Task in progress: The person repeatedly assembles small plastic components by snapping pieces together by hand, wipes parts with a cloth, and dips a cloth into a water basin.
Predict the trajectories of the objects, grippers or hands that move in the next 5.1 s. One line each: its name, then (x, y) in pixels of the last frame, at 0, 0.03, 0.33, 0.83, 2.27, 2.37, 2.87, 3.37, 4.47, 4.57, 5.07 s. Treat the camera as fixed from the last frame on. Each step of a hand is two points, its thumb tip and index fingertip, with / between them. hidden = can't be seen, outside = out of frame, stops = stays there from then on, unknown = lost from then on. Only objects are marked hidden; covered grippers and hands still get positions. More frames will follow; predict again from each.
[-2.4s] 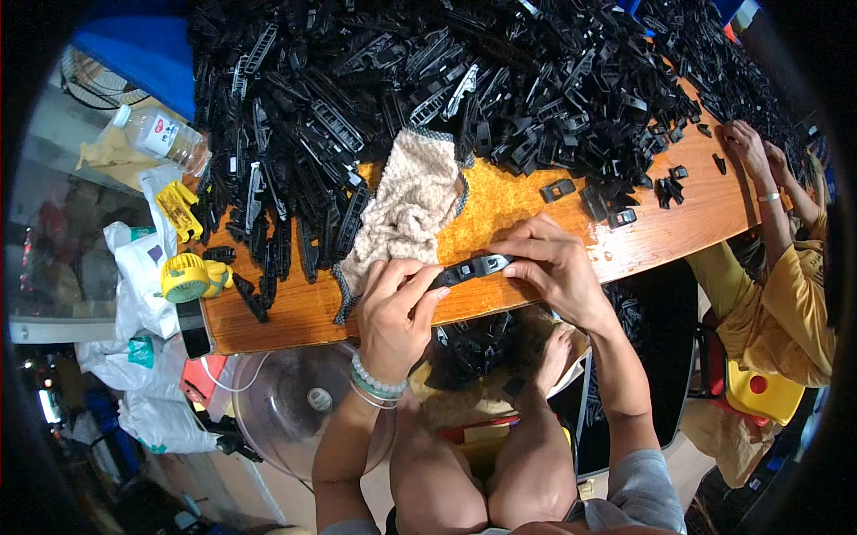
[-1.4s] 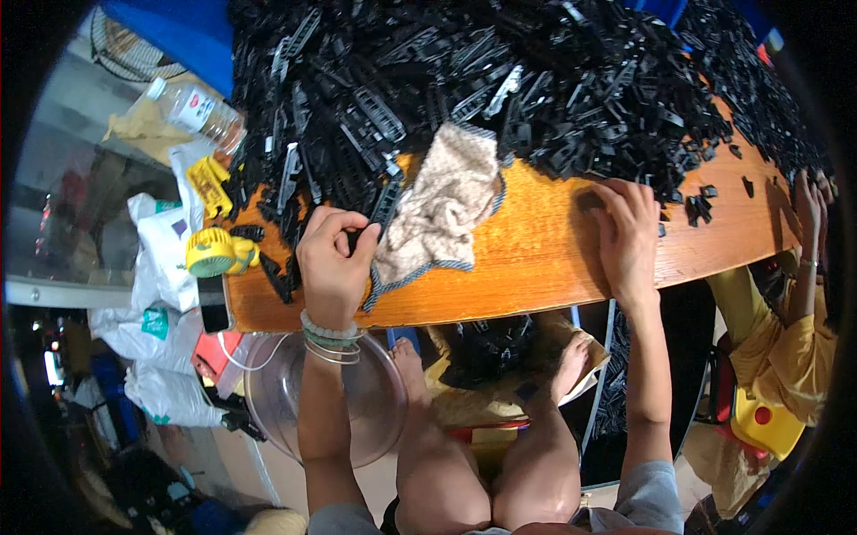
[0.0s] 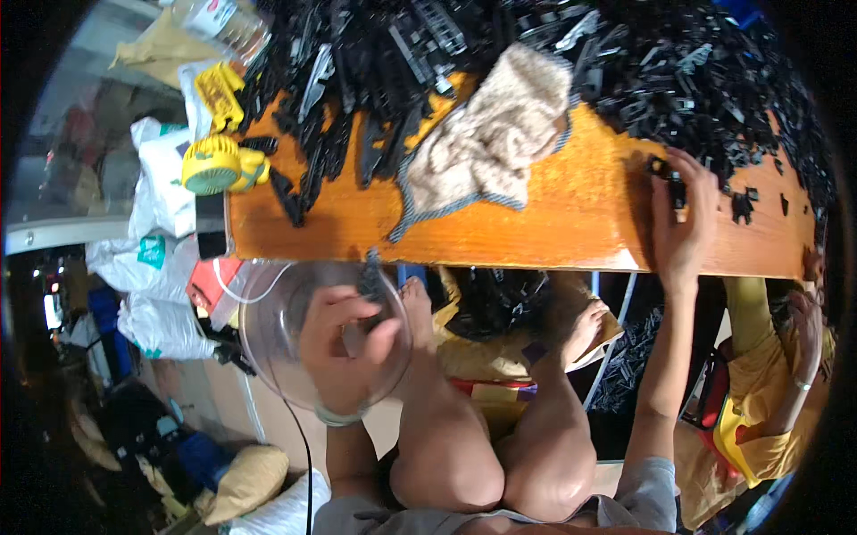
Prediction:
beige cloth with checked trim: (489, 138) (489, 138) (489, 138) (489, 138) (529, 52) (476, 68) (539, 50) (502, 60) (510, 77) stops
long black plastic clip body: (371, 281) (396, 270) (494, 228) (496, 226) hidden hidden hidden hidden hidden hidden hidden
small black plastic cap: (659, 169) (660, 170) (664, 180) (539, 227) hidden hidden hidden hidden hidden hidden hidden
long black plastic clip body: hidden hidden hidden hidden hidden hidden hidden hidden (432, 189) (353, 287) (483, 237)
small black plastic cap: hidden hidden hidden hidden (603, 181) (570, 205) (566, 201) (565, 200) (576, 189) (583, 190) (525, 235)
left hand: (384, 323)/(362, 307) (411, 307)/(389, 288) (480, 230)/(479, 200) (475, 232)/(475, 208) (562, 113)/(548, 87) (589, 75)/(578, 55) (574, 46)/(559, 30) (528, 81)/(502, 63) (408, 211)/(448, 177) (348, 333)/(372, 284) (470, 253)/(471, 221)
right hand: (661, 178)/(671, 158) (657, 179)/(668, 159) (661, 183)/(662, 163) (542, 248)/(543, 214) (593, 197)/(608, 164) (563, 223)/(572, 190) (561, 214)/(580, 191) (558, 210)/(581, 185) (580, 208)/(598, 183) (583, 208)/(602, 183) (528, 256)/(524, 224)

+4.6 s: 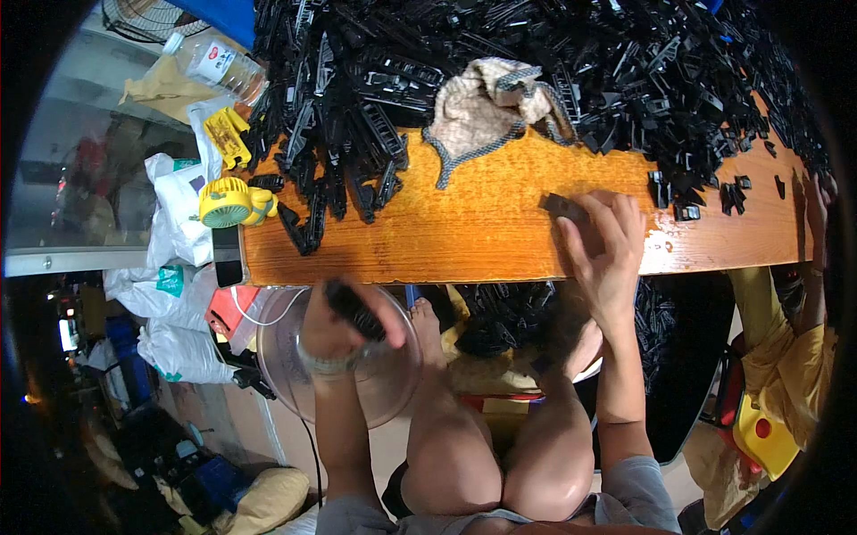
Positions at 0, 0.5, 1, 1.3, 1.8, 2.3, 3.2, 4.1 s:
long black plastic clip body: (355, 310) (470, 260) (465, 285) hidden hidden hidden hidden hidden
small black plastic cap: (561, 207) (508, 255) (490, 283) hidden hidden hidden hidden hidden
long black plastic clip body: hidden hidden hidden hidden (451, 223) (477, 237) hidden hidden
small black plastic cap: hidden hidden hidden hidden (611, 191) (517, 238) hidden hidden
long black plastic clip body: hidden hidden hidden hidden (355, 192) (355, 192) (382, 172) (515, 238)
left hand: (352, 349)/(371, 307) (460, 275)/(458, 247) (481, 303)/(469, 253) (406, 202)/(402, 184) (471, 255)/(466, 239) (449, 245)/(448, 227) (387, 189)/(402, 165) (493, 249)/(496, 220)
right hand: (563, 224)/(578, 198) (513, 274)/(506, 246) (492, 300)/(490, 272) (641, 211)/(652, 203) (614, 194)/(624, 179) (513, 254)/(508, 215) (583, 243)/(580, 220) (554, 267)/(552, 234)

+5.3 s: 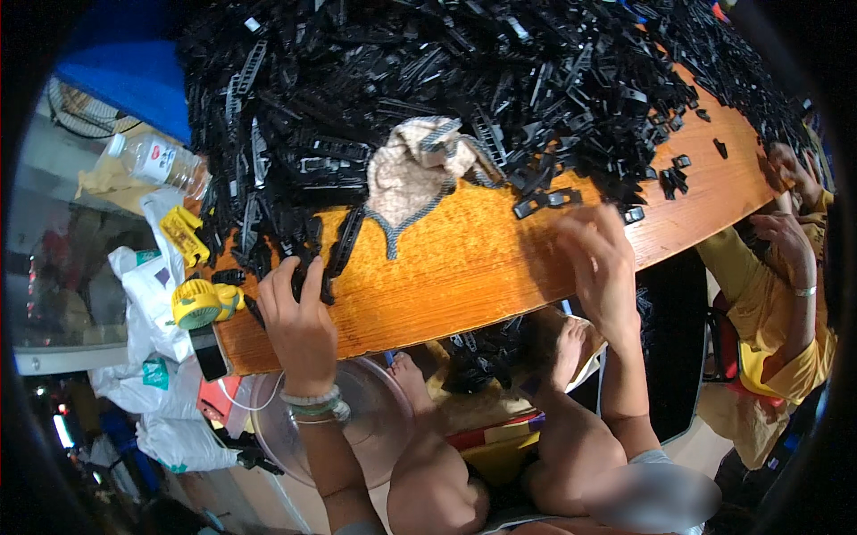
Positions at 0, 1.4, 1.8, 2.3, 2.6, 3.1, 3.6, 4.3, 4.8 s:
long black plastic clip body: (303, 277) (360, 362) (334, 404) (338, 387) (342, 396) (394, 294) (456, 289) hidden hidden
small black plastic cap: hidden (511, 246) (513, 241) (524, 238) (515, 239) (489, 254) (492, 284) hidden hidden
long black plastic clip body: (345, 241) (345, 241) (345, 241) (345, 241) (345, 241) (345, 241) (345, 241) (345, 241) (427, 311)
left hand: (302, 289)/(311, 258) (361, 390)/(340, 359) (353, 409)/(333, 413) (348, 388)/(338, 396) (353, 405)/(340, 408) (407, 302)/(398, 289) (444, 301)/(434, 282) (407, 288)/(396, 261) (409, 322)/(414, 312)
right hand: (561, 244)/(559, 226) (512, 259)/(517, 236) (512, 253)/(520, 232) (523, 249)/(532, 230) (517, 252)/(523, 232) (497, 265)/(498, 240) (499, 297)/(497, 267) (501, 343)/(495, 319) (547, 238)/(551, 210)

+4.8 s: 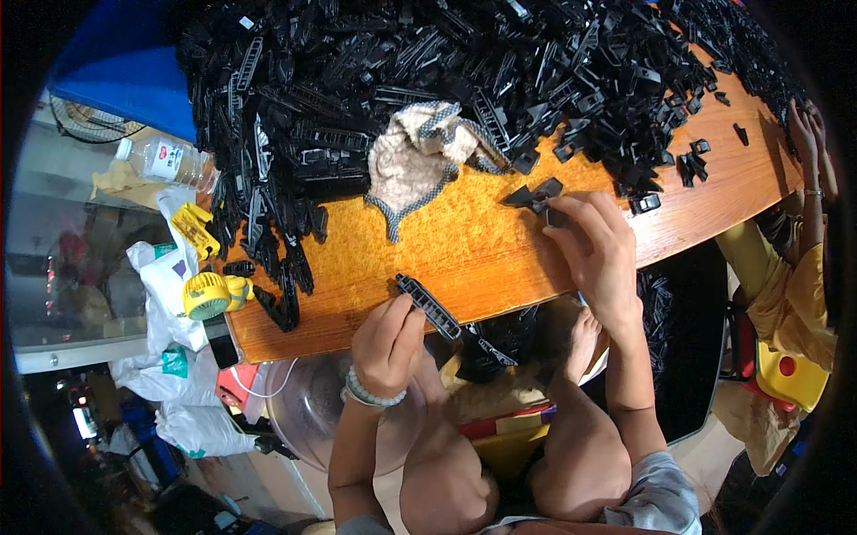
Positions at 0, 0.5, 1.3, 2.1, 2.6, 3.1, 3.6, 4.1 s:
long black plastic clip body: (428, 306) (428, 289) (423, 288) hidden hidden hidden hidden hidden
small black plastic cap: (557, 217) (526, 265) (455, 278) hidden hidden hidden hidden hidden
long black plastic clip body: hidden hidden hidden hidden hidden (362, 266) (465, 285) (469, 291)
small black plastic cap: hidden hidden hidden hidden (456, 240) (460, 256) (512, 247) (524, 251)
left hand: (411, 317)/(415, 307) (417, 291)/(410, 268) (420, 298)/(412, 282) (313, 198)/(283, 170) (305, 225)/(272, 209) (368, 276)/(339, 251) (453, 297)/(452, 272) (450, 305)/(449, 281)
right hand: (552, 230)/(555, 201) (530, 278)/(538, 249) (467, 285)/(464, 265) (542, 214)/(534, 185) (482, 251)/(465, 221) (477, 274)/(464, 242) (524, 269)/(516, 228) (527, 271)/(531, 225)

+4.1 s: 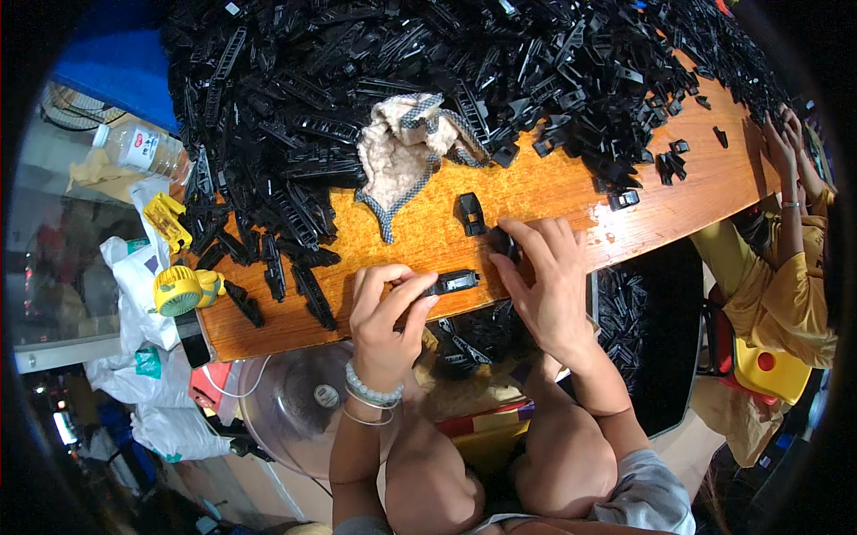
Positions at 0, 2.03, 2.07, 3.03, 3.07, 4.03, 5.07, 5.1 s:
beige cloth with checked trim: (406, 150) (406, 150) (406, 150) (406, 150) (406, 150) (406, 150) (336, 178) (339, 202)
long black plastic clip body: hidden (332, 391) (329, 385) (426, 295) (425, 297) (435, 296) hidden hidden
small black plastic cap: (470, 214) (474, 219) (476, 215) (450, 288) (447, 290) (461, 293) hidden hidden
left hand: (426, 298)/(425, 273) (334, 403)/(328, 402) (337, 400)/(330, 398) (421, 303)/(420, 283) (421, 304)/(421, 284) (437, 306)/(433, 287) (251, 180)/(253, 156) (241, 208)/(249, 183)
right hand: (504, 264)/(510, 217) (489, 217)/(484, 181) (496, 218)/(490, 180) (477, 296)/(471, 269) (474, 297)/(467, 271) (478, 303)/(472, 277) (510, 233)/(513, 220) (510, 232)/(512, 220)

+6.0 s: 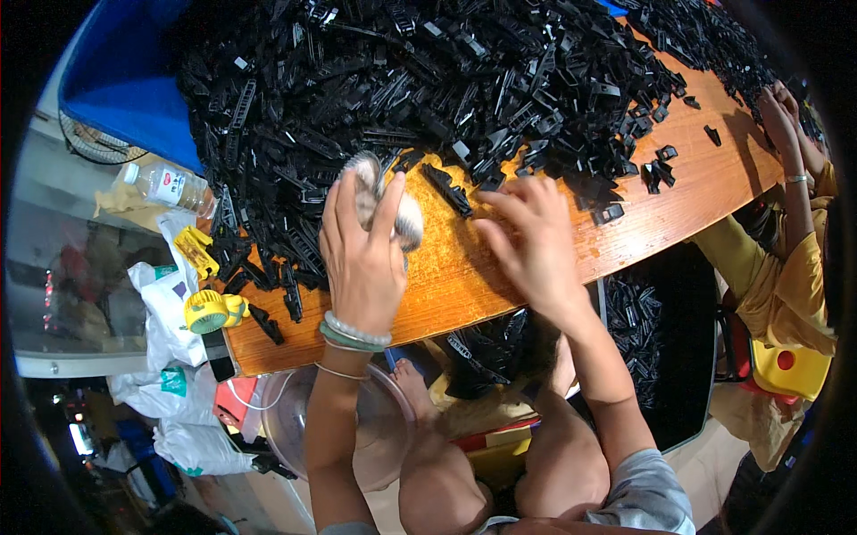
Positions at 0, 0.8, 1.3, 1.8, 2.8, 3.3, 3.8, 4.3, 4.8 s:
beige cloth with checked trim: (382, 203) (425, 212) (425, 212) (425, 212) (425, 212) (425, 212) (425, 212) (425, 212) (502, 218)
long black plastic clip body: (447, 190) (432, 314) (351, 424) (366, 399) (392, 244) (444, 297) (454, 293) hidden hidden
small black plastic cap: hidden hidden hidden hidden hidden (503, 194) (490, 286) hidden hidden
left hand: (394, 238)/(399, 187) (413, 340)/(401, 277) (335, 417)/(338, 411) (362, 399)/(359, 396) (379, 232)/(370, 231) (435, 305)/(428, 284) (437, 304)/(433, 288) (450, 295)/(433, 249) (551, 239)/(554, 199)
right hand: (486, 223)/(488, 199) (470, 341)/(468, 311) (518, 229)/(512, 201) (556, 217)/(546, 191) (526, 231)/(511, 200) (524, 208)/(511, 189) (494, 299)/(486, 275) (463, 360)/(456, 316) (594, 211)/(600, 180)

